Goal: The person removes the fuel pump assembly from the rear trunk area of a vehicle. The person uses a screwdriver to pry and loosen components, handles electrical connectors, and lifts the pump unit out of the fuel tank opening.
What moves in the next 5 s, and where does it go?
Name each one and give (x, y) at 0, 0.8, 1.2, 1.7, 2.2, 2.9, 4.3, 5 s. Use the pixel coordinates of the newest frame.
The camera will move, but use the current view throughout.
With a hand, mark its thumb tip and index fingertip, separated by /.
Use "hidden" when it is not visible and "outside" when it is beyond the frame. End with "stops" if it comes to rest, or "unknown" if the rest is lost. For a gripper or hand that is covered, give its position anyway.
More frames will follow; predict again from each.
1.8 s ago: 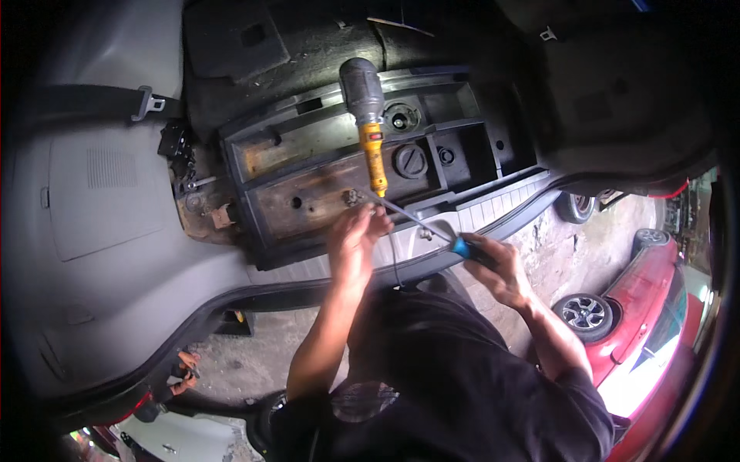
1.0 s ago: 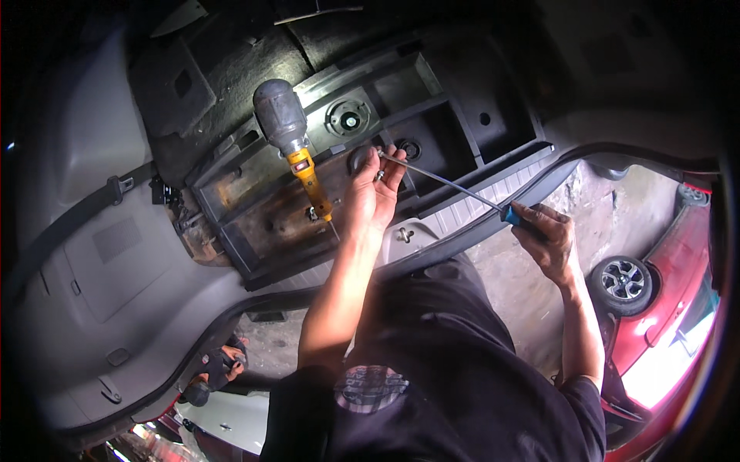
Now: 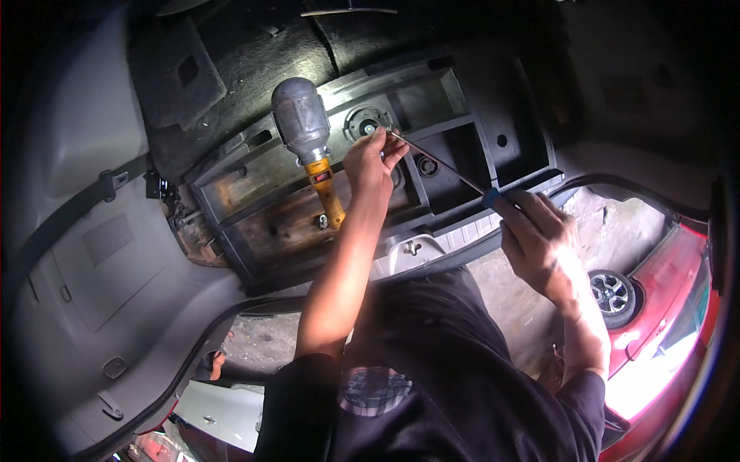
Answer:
long screwdriver with blue and black handle: (468, 182) hidden hidden hidden hidden (384, 112) (399, 109) (403, 105)
small silver screw: (387, 129) hidden hidden hidden hidden (379, 117) stops
left hand: (380, 130)/(385, 131) (366, 108)/(368, 116) (371, 104)/(372, 113) (376, 106)/(376, 113) (369, 114)/(377, 121) (399, 204)/(405, 196) (316, 222)/(311, 216) (369, 194)/(375, 187)
right hand: (514, 219)/(504, 202) (385, 107)/(368, 89) (364, 115)/(353, 102) (360, 115)/(351, 106) (375, 116)/(353, 94) (393, 93)/(365, 80) (414, 87)/(403, 66) (410, 83)/(423, 68)

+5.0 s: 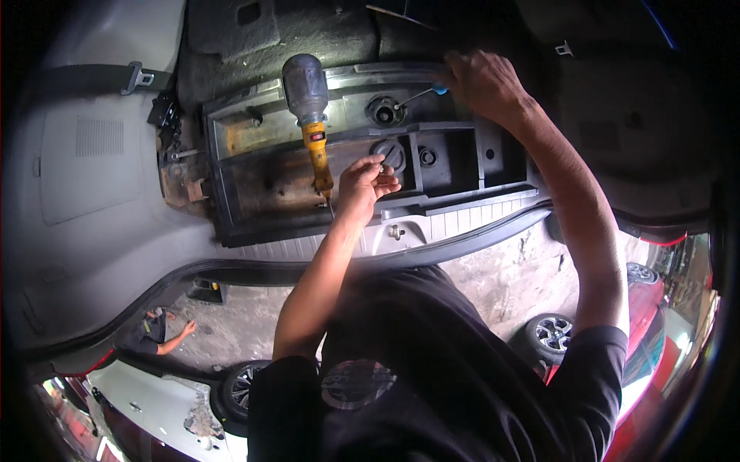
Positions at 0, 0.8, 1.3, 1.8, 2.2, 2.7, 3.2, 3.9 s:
long screwdriver with blue and black handle: (435, 90) (481, 150) (474, 157) (476, 158) (464, 166) (463, 167) (458, 140) (419, 82)
small silver screw: (385, 169) (380, 131) (384, 131) (388, 130) (384, 124) (388, 122) (379, 118) (364, 116)
left hand: (378, 163)/(383, 160) (371, 129)/(377, 128) (377, 130)/(384, 127) (381, 128)/(386, 125) (381, 123)/(386, 116) (382, 120)/(386, 119) (377, 120)/(378, 118) (362, 109)/(364, 113)
right hand: (446, 75)/(458, 68) (552, 165)/(537, 158) (537, 178)/(522, 175) (535, 176)/(523, 175) (523, 183)/(511, 190) (504, 200)/(506, 188) (490, 171)/(493, 154) (423, 87)/(433, 77)

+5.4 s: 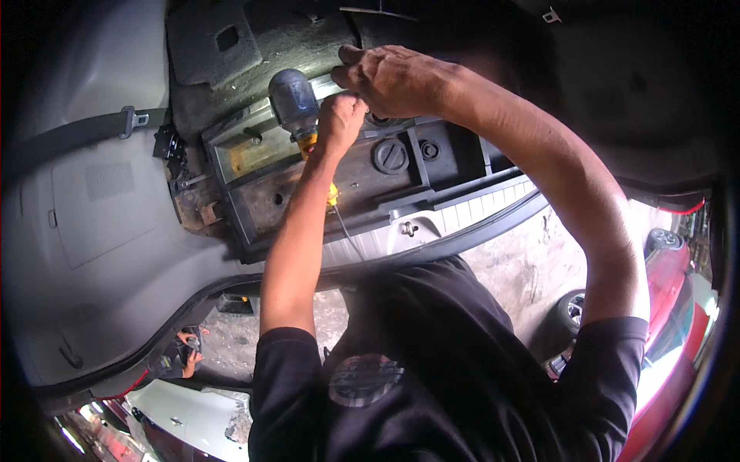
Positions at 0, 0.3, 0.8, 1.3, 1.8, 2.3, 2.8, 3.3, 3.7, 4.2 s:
long screwdriver with blue and black handle: hidden (352, 67) (364, 60) (378, 90) (380, 91) (363, 81) (380, 91) (384, 93) (388, 85) (369, 89)
left hand: (368, 94)/(360, 106) (377, 96)/(363, 102) (378, 94)/(367, 96) (368, 92)/(369, 87) (388, 148)/(393, 139) (387, 122)/(386, 125) (401, 139)/(407, 131) (403, 158)/(414, 153) (405, 173)/(418, 170) (401, 122)/(398, 123)
right hand: (368, 94)/(341, 67) (362, 82)/(365, 74) (369, 78)/(362, 63) (371, 84)/(354, 62) (388, 76)/(372, 63) (373, 79)/(364, 65) (378, 73)/(365, 65) (407, 81)/(387, 66) (403, 73)/(382, 57) (378, 76)/(352, 62)

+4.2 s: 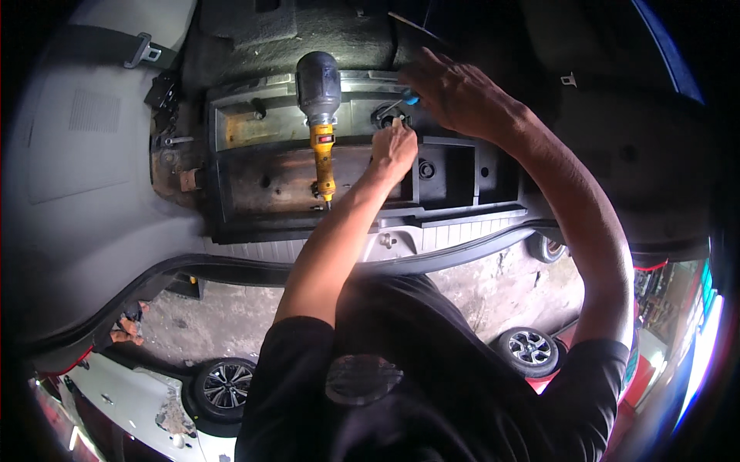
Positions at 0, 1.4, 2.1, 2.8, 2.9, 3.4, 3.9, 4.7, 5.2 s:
long screwdriver with blue and black handle: (408, 98) (409, 106) (411, 103) (459, 119) (466, 128) (461, 130) (451, 115) (451, 108) (456, 113)
left hand: (405, 137)/(402, 137) (416, 145)/(415, 144) (408, 144)/(405, 144) (436, 114)/(448, 117) (442, 118)/(450, 121) (438, 122)/(442, 125) (429, 116)/(438, 120) (453, 102)/(453, 107) (460, 108)/(459, 112)
right hand: (420, 89)/(403, 68) (427, 104)/(426, 85) (422, 103)/(420, 86) (495, 126)/(494, 114) (502, 140)/(500, 126) (497, 143)/(492, 126) (481, 116)/(471, 104) (477, 116)/(469, 95) (488, 124)/(475, 101)

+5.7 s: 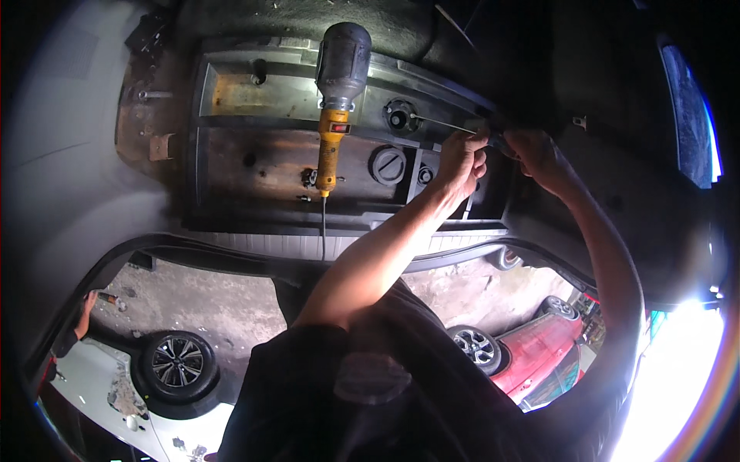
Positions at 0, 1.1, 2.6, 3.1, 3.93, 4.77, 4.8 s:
left hand: (486, 133)/(483, 134) (483, 124)/(480, 135) (478, 130)/(475, 132) (479, 132)/(476, 133) (461, 123)/(462, 130) stops
right hand: (508, 163)/(507, 145) (504, 149)/(503, 140) (496, 150)/(501, 131) (498, 147)/(504, 136) (498, 146)/(503, 142) (502, 157)/(501, 148) (503, 157)/(502, 148)

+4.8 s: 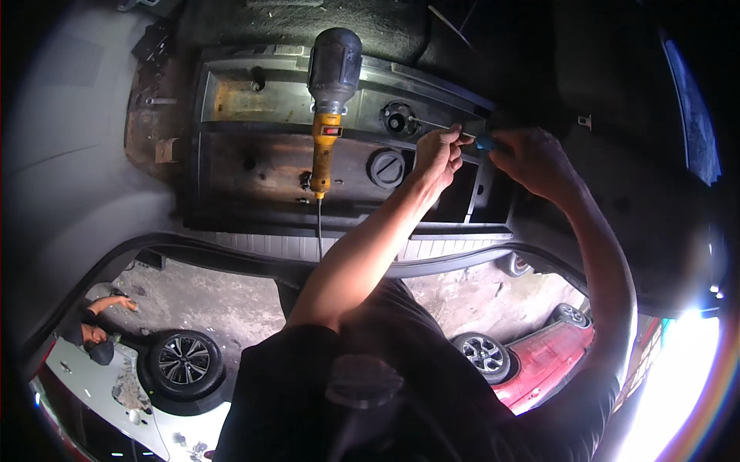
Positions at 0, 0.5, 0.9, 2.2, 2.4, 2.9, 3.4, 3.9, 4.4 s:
long screwdriver with blue and black handle: (473, 139) (457, 145) (447, 125) (451, 112) (458, 114) (450, 122) (448, 123) (447, 124) (485, 126)
left hand: (457, 126)/(457, 132) (425, 121)/(427, 128) (415, 110)/(421, 117) (443, 109)/(445, 112) (454, 114)/(453, 116) (451, 120)/(448, 118) (443, 115)/(445, 119) (444, 115)/(448, 123) (423, 151)/(422, 154)
right hand: (500, 157)/(499, 148) (485, 169)/(478, 146) (479, 144)/(459, 121) (468, 126)/(465, 114) (471, 126)/(473, 116) (461, 136)/(467, 121) (461, 130)/(465, 119) (462, 131)/(468, 132) (511, 139)/(508, 126)

